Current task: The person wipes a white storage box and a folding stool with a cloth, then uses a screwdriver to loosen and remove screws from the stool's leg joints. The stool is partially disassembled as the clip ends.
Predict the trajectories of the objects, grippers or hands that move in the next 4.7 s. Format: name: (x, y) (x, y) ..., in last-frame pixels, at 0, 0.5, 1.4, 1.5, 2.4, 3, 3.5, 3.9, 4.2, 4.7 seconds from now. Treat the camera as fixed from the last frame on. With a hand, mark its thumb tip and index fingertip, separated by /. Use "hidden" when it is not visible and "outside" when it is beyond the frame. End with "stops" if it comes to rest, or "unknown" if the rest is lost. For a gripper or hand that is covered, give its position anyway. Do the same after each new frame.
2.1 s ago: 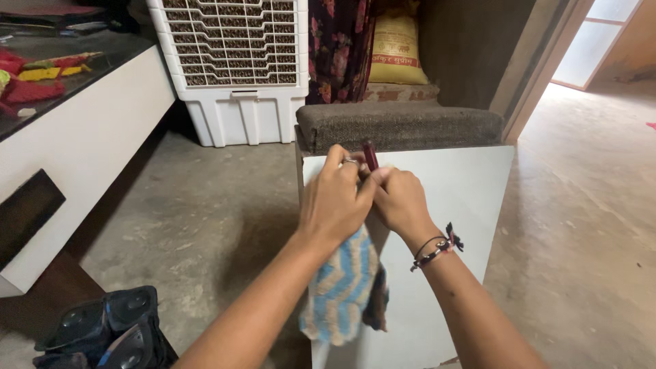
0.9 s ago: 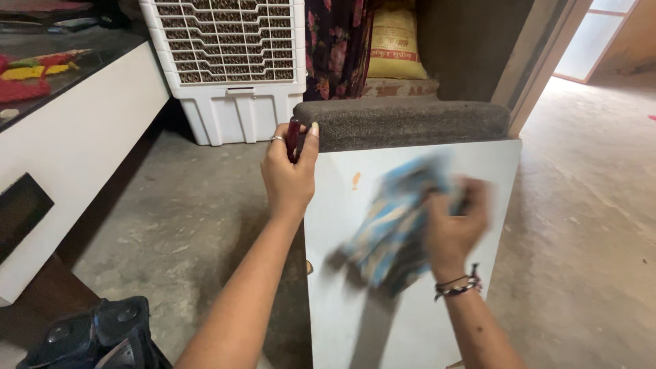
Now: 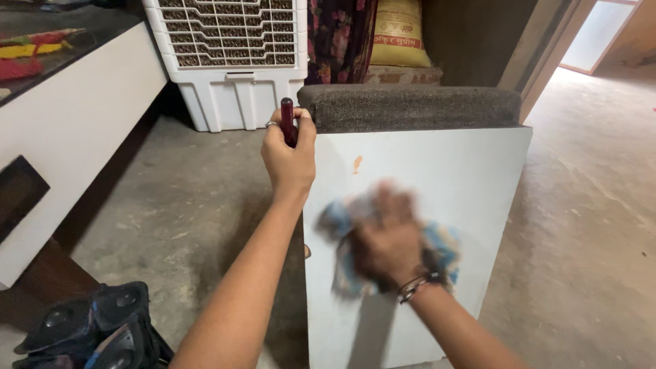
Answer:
blue and white striped cloth: (387, 246) (461, 267) (466, 314) (465, 318) (540, 289) (390, 267) (599, 251) (466, 218) (418, 226) (473, 184)
screwdriver with dark red handle: (288, 123) (293, 155) (305, 244) (303, 253) (285, 286) (284, 284) (283, 283) (290, 278) (258, 257) (349, 160)
white storage box with cushioned top: (410, 220) (411, 232) (425, 252) (424, 254) (405, 253) (409, 249) stops
left hand: (307, 114)/(307, 120) (306, 146)/(306, 166) (318, 241)/(307, 204) (316, 249)/(307, 211) (300, 271)/(296, 248) (311, 272)/(306, 257) (299, 268)/(294, 246) (304, 265)/(309, 262) (273, 243)/(287, 236) (351, 166)/(337, 159)
right hand: (359, 232)/(352, 204) (480, 245)/(523, 236) (484, 303)/(509, 296) (484, 308)/(508, 300) (481, 270)/(474, 249) (344, 303)/(321, 277) (605, 249)/(625, 217) (393, 209)/(380, 188) (355, 234)/(351, 189) (484, 168)/(507, 146)

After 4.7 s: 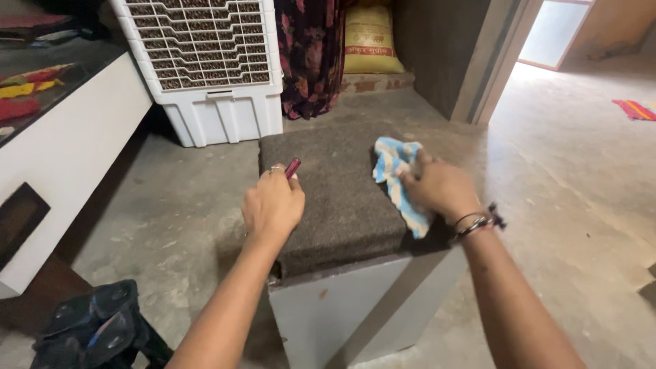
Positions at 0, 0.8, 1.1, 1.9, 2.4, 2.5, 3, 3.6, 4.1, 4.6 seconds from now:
blue and white striped cloth: (400, 182) (404, 140) (297, 170) (302, 151) (304, 129) (335, 129) (385, 125) (453, 189) (373, 186) (300, 156)
screwdriver with dark red handle: (291, 170) (249, 178) (254, 181) (259, 186) (257, 188) (256, 188) (259, 184) (253, 182) (245, 187) (207, 201)
left hand: (292, 175)/(282, 169) (273, 186)/(253, 181) (269, 182)/(258, 179) (281, 182)/(260, 183) (277, 184)/(271, 176) (274, 182)/(272, 175) (275, 179)/(273, 173) (269, 181)/(268, 175) (259, 178)/(269, 180) (220, 191)/(226, 185)
right hand: (405, 169)/(424, 150) (403, 148)/(407, 152) (286, 180)/(277, 168) (302, 165)/(289, 152) (292, 132)/(288, 130) (320, 128)/(316, 129) (393, 126)/(393, 125) (449, 183)/(447, 189) (339, 201)/(340, 191) (271, 171)/(253, 159)

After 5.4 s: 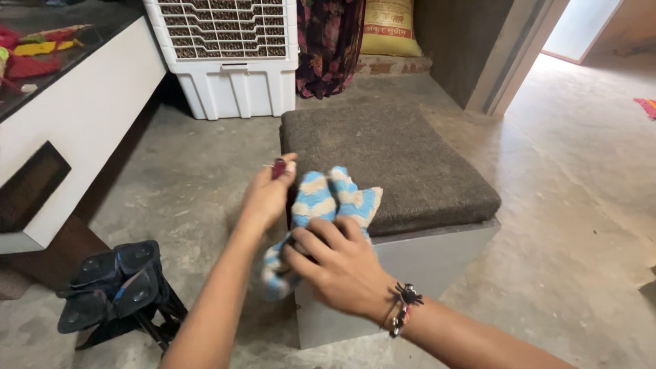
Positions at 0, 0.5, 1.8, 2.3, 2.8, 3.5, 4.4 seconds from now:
blue and white striped cloth: (323, 210) (448, 221) (423, 161) (438, 173) (419, 221) (408, 262) (433, 360)
screwdriver with dark red handle: (278, 170) (309, 223) (370, 224) (369, 214) (198, 302) (65, 345) (312, 336)
white storage box with cushioned top: (387, 220) (379, 218) (308, 200) (315, 203) (317, 209) stops
dark patterned folding stool: (118, 292) (118, 292) (118, 292) (118, 292) (118, 292) (143, 288) (358, 353)
left hand: (293, 162)/(295, 155) (317, 208)/(303, 184) (367, 211)/(376, 182) (371, 196)/(374, 172) (204, 285)/(215, 281) (115, 311)/(98, 333) (341, 360)/outside
right hand: (311, 272)/(291, 258) (450, 227)/(444, 222) (428, 170)/(428, 147) (442, 184)/(439, 169) (411, 240)/(417, 224) (392, 286)/(390, 283) (405, 364)/(391, 323)

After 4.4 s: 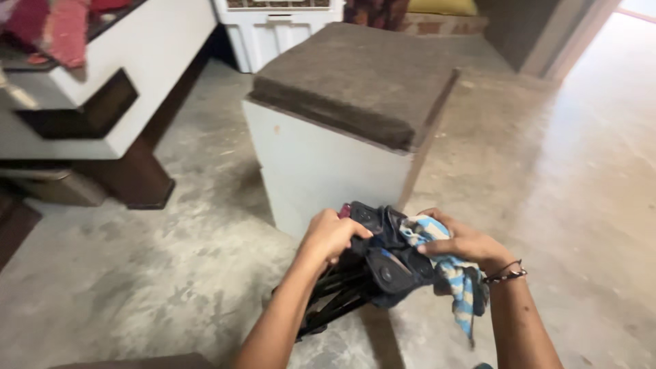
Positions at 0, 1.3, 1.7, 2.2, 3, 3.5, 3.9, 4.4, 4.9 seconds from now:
blue and white striped cloth: (446, 261) outside (651, 265) (548, 230) (572, 241) (546, 241) stops
screwdriver with dark red handle: (344, 213) (537, 200) (492, 199) hidden hidden (533, 212) stops
white storage box with cushioned top: (348, 128) (348, 128) (348, 128) (348, 128) (348, 128) (348, 128) (348, 128) (357, 133) (276, 121)
dark patterned folding stool: (379, 261) (588, 253) (552, 264) (568, 255) (549, 229) stops
left hand: (366, 231)/(348, 241) (532, 198)/(528, 199) (491, 193)/(488, 193) (515, 182)/(507, 194) (523, 153)/(509, 145) (312, 88)/(305, 79) (221, 87)/(236, 97) (226, 92)/(243, 108) (104, 103)/(133, 103)
right hand: (420, 247)/(412, 221) outside (640, 248)/outside (540, 218)/(570, 187) (542, 205)/(560, 202) (472, 109)/(468, 114) (470, 97)/(457, 102) (454, 99)/(432, 101) (394, 79)/(369, 82)

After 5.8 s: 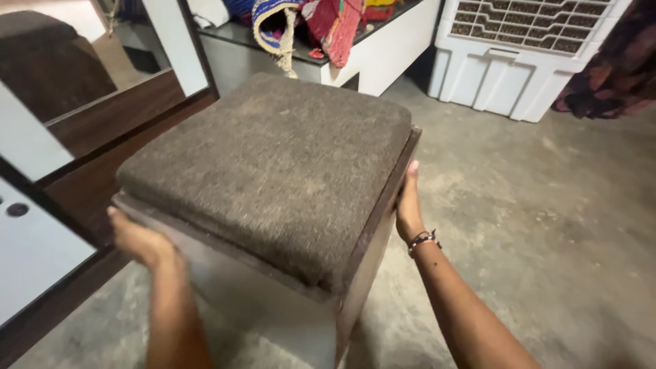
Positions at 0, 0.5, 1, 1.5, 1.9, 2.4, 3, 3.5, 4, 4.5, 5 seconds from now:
white storage box with cushioned top: (272, 220) (268, 210) (243, 191) (241, 178) (233, 166) (400, 245) stops
left hand: (107, 209)/(131, 203) (242, 211)/(200, 223) (193, 184)/(151, 190) (176, 174)/(143, 172) (169, 152)/(138, 153) (404, 148)/(356, 111) (654, 238)/(634, 224) outside outside outside outside
right hand: (415, 171)/(400, 167) (383, 210)/(372, 223) (325, 219)/(361, 186) (299, 219)/(340, 193) (283, 207)/(318, 183) (376, 225)/(385, 209) outside outside outside outside outside

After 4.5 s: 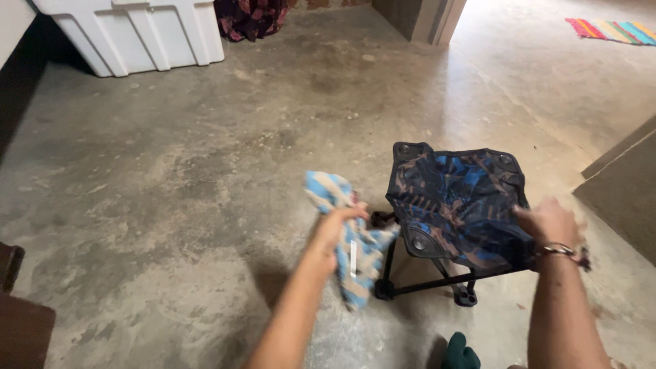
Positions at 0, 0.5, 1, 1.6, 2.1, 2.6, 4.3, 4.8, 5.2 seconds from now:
blue and white striped cloth: (352, 236) (381, 238) (71, 250) (164, 232) (224, 240) (267, 293) (394, 238) (369, 208) (360, 245)
screwdriver with dark red handle: (356, 210) (394, 208) (103, 210) (169, 208) (186, 209) (200, 211) (276, 181) (313, 183) (315, 187)
dark patterned folding stool: (459, 215) (441, 203) (214, 188) (95, 253) (95, 253) (95, 253) (202, 224) (242, 190) (242, 190)
left hand: (362, 214)/(365, 205) (403, 212)/(397, 205) (139, 199)/(123, 192) (198, 202)/(191, 198) (210, 205)/(246, 205) (232, 182)/(226, 200) (269, 204)/(266, 185) (303, 208)/(306, 188) (305, 208)/(307, 190)
right hand: (511, 210)/(541, 213) (499, 188)/(511, 184) (285, 170)/(295, 169) (225, 220)/(220, 213) (260, 270)/(268, 241) (295, 309)/(291, 284) (404, 260)/(400, 245) (373, 220)/(377, 220) (371, 274)/(371, 261)

